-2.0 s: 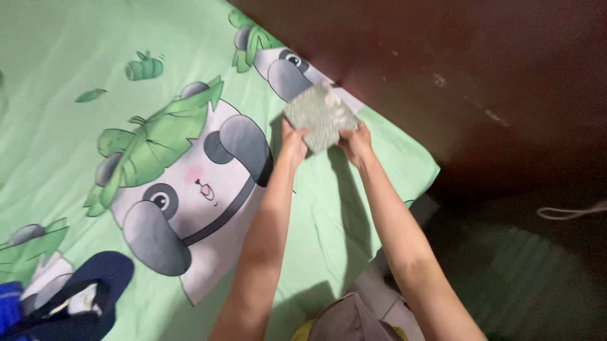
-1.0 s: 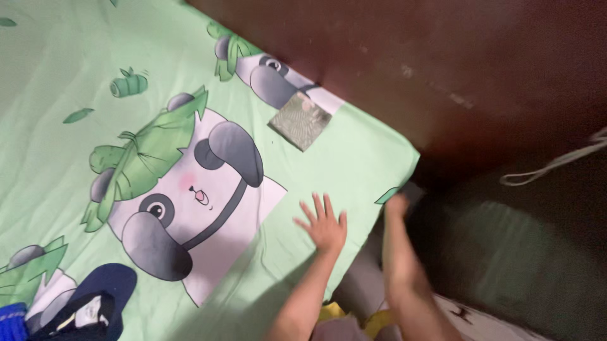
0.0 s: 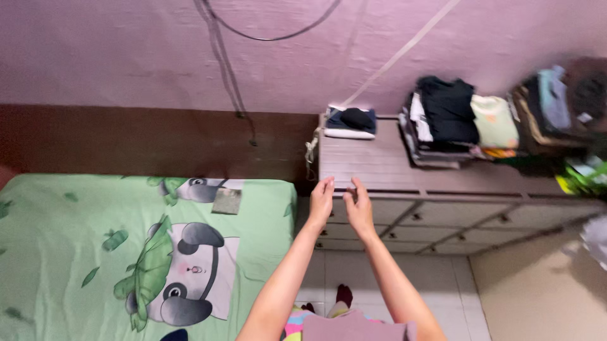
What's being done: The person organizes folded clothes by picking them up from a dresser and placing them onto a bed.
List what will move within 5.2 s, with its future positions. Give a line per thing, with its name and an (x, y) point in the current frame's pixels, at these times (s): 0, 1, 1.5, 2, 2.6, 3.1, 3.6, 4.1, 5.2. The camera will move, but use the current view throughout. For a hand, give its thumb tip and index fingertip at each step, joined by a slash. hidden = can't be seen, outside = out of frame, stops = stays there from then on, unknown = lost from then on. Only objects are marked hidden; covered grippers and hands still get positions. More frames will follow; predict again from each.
folded black shirt: (448, 111) (448, 111) (459, 113) (470, 115) (414, 134) (366, 152) (371, 151) stops
left hand: (330, 183)/(332, 178) (461, 130)/(460, 131) (476, 117)/(480, 124) (505, 117)/(500, 118) (415, 106)/(432, 101) (342, 146)/(337, 134) (328, 116)/(323, 111) (452, 107)/(471, 105) outside
right hand: (346, 195)/(354, 178) (504, 147)/(509, 137) (516, 140)/(517, 130) (520, 133)/(530, 120) (470, 158)/(475, 129) (402, 161)/(401, 135) (432, 132)/(433, 122) (576, 141)/(553, 127) outside

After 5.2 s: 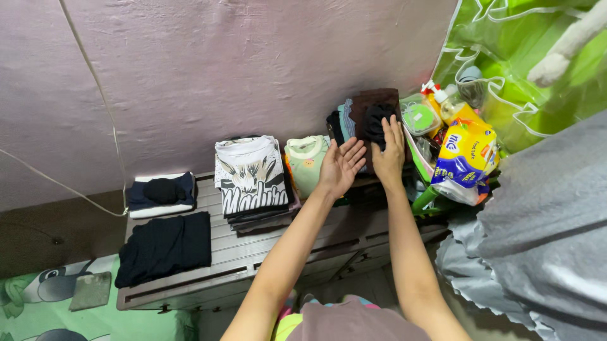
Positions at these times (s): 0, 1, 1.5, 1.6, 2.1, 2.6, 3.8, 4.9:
small ruffled black garment: (378, 124) (259, 191) (238, 240) (241, 243) (233, 248) stops
folded brown garment: (374, 106) (374, 106) (374, 106) (374, 106) (374, 106) (374, 106) (367, 124) (314, 216)
left hand: (332, 140)/(356, 137) (244, 187)/(260, 178) (217, 244)/(210, 237) (222, 246)/(210, 239) (218, 236)/(209, 230) (300, 196)/(297, 189) (343, 159)/(349, 157) (274, 208)/(290, 202)
right hand: (375, 144)/(386, 119) (280, 201)/(288, 177) (247, 239)/(250, 226) (252, 240)/(254, 228) (272, 226)/(275, 219) (363, 178)/(369, 173) (381, 148)/(390, 131) (342, 228)/(335, 196)

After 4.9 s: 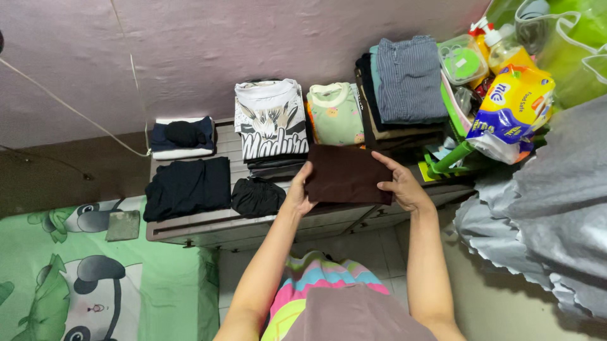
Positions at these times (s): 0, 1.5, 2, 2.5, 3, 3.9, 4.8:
folded black shirt: (188, 188) (188, 188) (188, 188) (188, 188) (188, 188) (188, 188) (156, 192)
folded brown garment: (348, 174) (341, 188) stops
folded blue striped garment: (410, 80) (410, 80) (421, 85) (343, 109) (210, 141) (199, 171) (195, 162)
left hand: (306, 163)/(321, 158) (382, 124)/(386, 120) (367, 100)/(403, 105) (292, 124)/(330, 101) (168, 148)/(192, 130) (180, 159)/(200, 160) (208, 200)/(197, 174)
right hand: (377, 189)/(372, 154) (433, 115)/(422, 110) (419, 115)/(425, 101) (355, 143)/(360, 119) (253, 153)/(248, 150) (204, 179)/(211, 164) (207, 171)/(210, 155)

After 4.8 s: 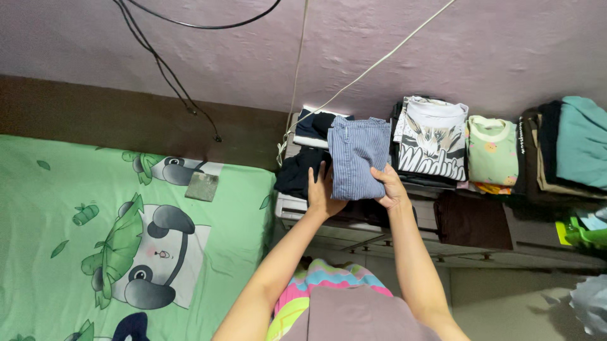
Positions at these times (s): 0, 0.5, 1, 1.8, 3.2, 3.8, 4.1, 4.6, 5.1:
folded black shirt: (298, 174) (302, 167) (307, 184) stops
folded blue striped garment: (358, 157) (352, 153) (359, 177) stops
folded white graphic T-shirt: (432, 138) (432, 138) (432, 138) (432, 138) (484, 195) (585, 244) outside outside outside
left hand: (350, 195)/(344, 167) (321, 203)/(326, 186) (330, 192)/(328, 169) (382, 166)/(384, 159) (433, 178)/(449, 176) (510, 241)/(509, 212) (520, 228)/(512, 205) (554, 186)/(549, 174) (602, 161)/(575, 172)
right hand: (372, 170)/(368, 152) (366, 166)/(359, 150) (376, 185)/(386, 166) (433, 168)/(436, 158) (484, 222)/(504, 206) (569, 260)/(585, 249) (561, 255)/(572, 246) (585, 201)/(582, 192) outside/(595, 174)

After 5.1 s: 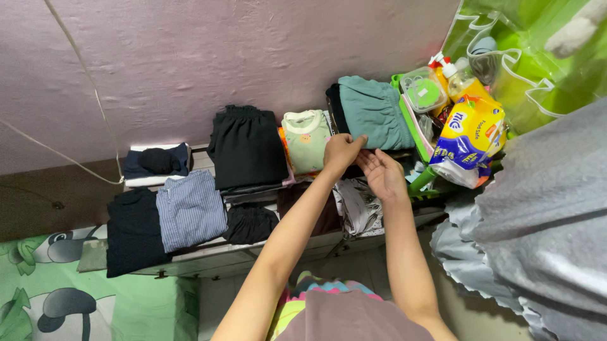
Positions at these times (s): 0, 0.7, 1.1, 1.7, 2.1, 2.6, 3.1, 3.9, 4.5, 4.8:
folded teal garment: (375, 113) (362, 136) (323, 184) (302, 211) stops
folded black garment: (336, 107) (336, 107) (336, 107) (336, 107) (336, 107) (336, 107) (355, 145) (337, 186) (256, 211) (162, 230)
left hand: (364, 138)/(352, 151) (323, 135)/(352, 129) (284, 171)/(301, 164) (290, 208)/(269, 194) (304, 186)/(293, 177) (324, 163)/(340, 163) (333, 163)/(350, 156) (300, 200)/(318, 180) (215, 227)/(231, 200) (128, 240)/(145, 218)
right hand: (380, 151)/(370, 148) (378, 155)/(374, 148) (343, 191)/(344, 172) (321, 203)/(332, 185) (361, 167)/(362, 159) (374, 152)/(380, 137) (360, 179)/(361, 166) (381, 178)/(352, 170) (284, 220)/(288, 170) (200, 238)/(199, 183)

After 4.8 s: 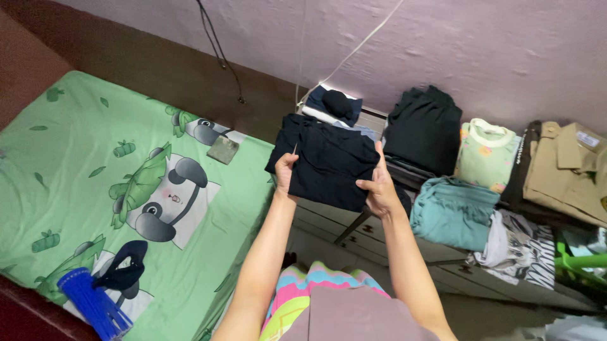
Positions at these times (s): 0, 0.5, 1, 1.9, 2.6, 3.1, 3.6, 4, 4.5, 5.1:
folded black garment: (325, 163) (294, 134) (300, 151) (288, 147) stops
folded khaki and brown uniform: (568, 173) (568, 173) (568, 173) (568, 173) (568, 173) (568, 173) (568, 173) (557, 168) (556, 171) (471, 141)
left hand: (294, 156)/(312, 147) (268, 130)/(275, 107) (276, 152)/(281, 123) (291, 150)/(288, 131) (376, 160)/(373, 142) (475, 183)/(477, 178) (529, 177)/(528, 183) (534, 188)/(520, 173) (534, 157)/(548, 163) (440, 132)/(450, 127)
right hand: (356, 187)/(375, 142) (311, 158)/(331, 118) (319, 165)/(338, 132) (293, 161)/(298, 145) (429, 176)/(431, 168) (526, 220)/(518, 215) (574, 222)/(556, 215) (601, 220)/(558, 199) (557, 210)/(553, 202) (520, 193)/(515, 167)

